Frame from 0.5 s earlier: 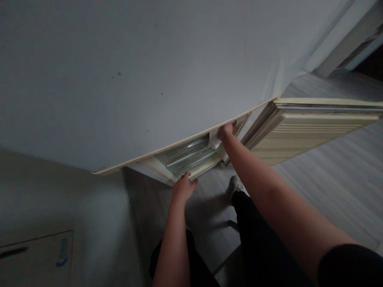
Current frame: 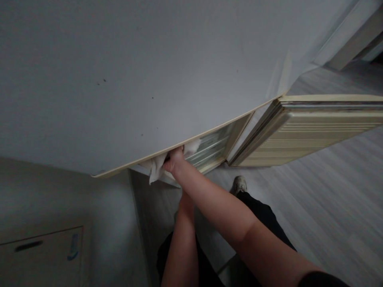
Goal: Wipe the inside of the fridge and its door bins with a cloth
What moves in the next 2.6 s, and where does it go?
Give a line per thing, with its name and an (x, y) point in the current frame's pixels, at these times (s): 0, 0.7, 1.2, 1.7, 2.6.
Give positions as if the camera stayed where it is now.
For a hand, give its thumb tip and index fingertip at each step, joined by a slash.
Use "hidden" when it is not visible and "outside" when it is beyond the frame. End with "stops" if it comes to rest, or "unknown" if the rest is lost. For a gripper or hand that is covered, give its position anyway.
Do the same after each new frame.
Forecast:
white cloth: (163, 163) (223, 167) (229, 166) (231, 164) (230, 162)
white ribbed freezer drawer: (208, 156) (208, 156) (208, 151) (214, 157) (216, 168)
right hand: (175, 134)/(152, 140) (229, 161)/(223, 159) (235, 159)/(230, 155) (238, 157)/(232, 153) (238, 155)/(230, 150)

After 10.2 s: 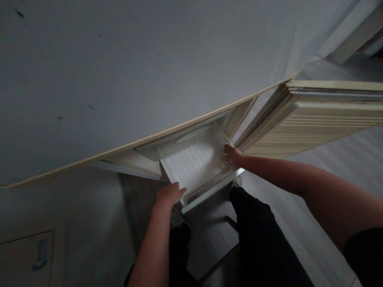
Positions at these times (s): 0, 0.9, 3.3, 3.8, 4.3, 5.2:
white cloth: (207, 158) (185, 159) hidden hidden hidden (207, 181)
left hand: (185, 189)/(179, 189) (177, 193)/(177, 189) stops

